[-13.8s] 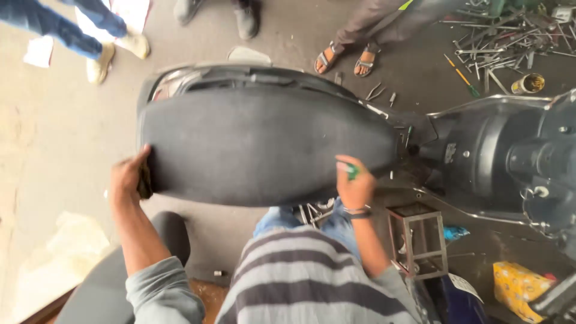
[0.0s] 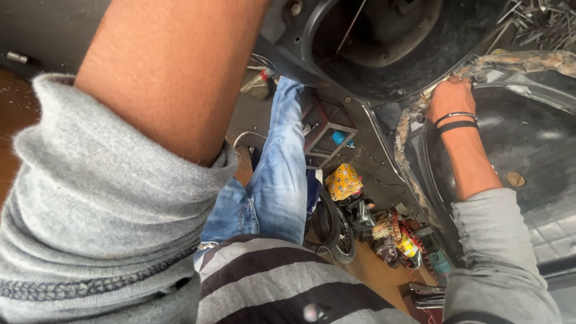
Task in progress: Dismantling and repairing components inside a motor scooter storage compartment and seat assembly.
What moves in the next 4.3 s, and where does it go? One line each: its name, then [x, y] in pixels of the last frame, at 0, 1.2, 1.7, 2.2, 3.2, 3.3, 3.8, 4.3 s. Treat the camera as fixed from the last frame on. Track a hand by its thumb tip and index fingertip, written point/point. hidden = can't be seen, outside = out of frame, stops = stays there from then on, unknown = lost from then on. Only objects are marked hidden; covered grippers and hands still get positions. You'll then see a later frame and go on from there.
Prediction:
black scooter seat: [513, 171] [476, 166] [456, 176] stops
metal T-handle socket wrench: hidden hidden hidden [336, 124] [484, 29] [464, 35] [464, 26] [491, 10]
right hand: [436, 99]/[439, 90] [424, 90]/[436, 87] [322, 94]/[318, 95] [344, 115]/[332, 121] [480, 73]/[474, 66] [485, 66]/[466, 45] [481, 53]/[467, 43] [490, 9]/outside

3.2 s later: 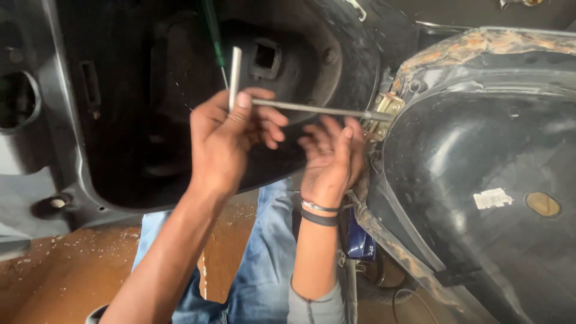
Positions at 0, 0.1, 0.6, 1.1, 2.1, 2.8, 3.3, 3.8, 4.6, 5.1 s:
metal T-handle socket wrench: [301, 108] [310, 105] [315, 91] [314, 77] [309, 81] [316, 85] [325, 86] [327, 87] [329, 82] [334, 87]
left hand: [248, 89]/[271, 95] [253, 91]/[276, 96] [259, 79]/[274, 80] [221, 53]/[229, 31] [255, 57]/[265, 58] [230, 48]/[236, 41] [267, 69]/[272, 66] [265, 79]/[282, 80] [264, 72]/[271, 63] [267, 83]/[288, 66]
right hand: [352, 128]/[357, 114] [361, 114]/[341, 96] [362, 94]/[349, 89] [322, 71]/[313, 62] [319, 78]/[316, 73] [334, 83]/[331, 75] [337, 79]/[333, 70] [339, 84]/[338, 70] [345, 83]/[344, 71] [346, 89]/[347, 77]

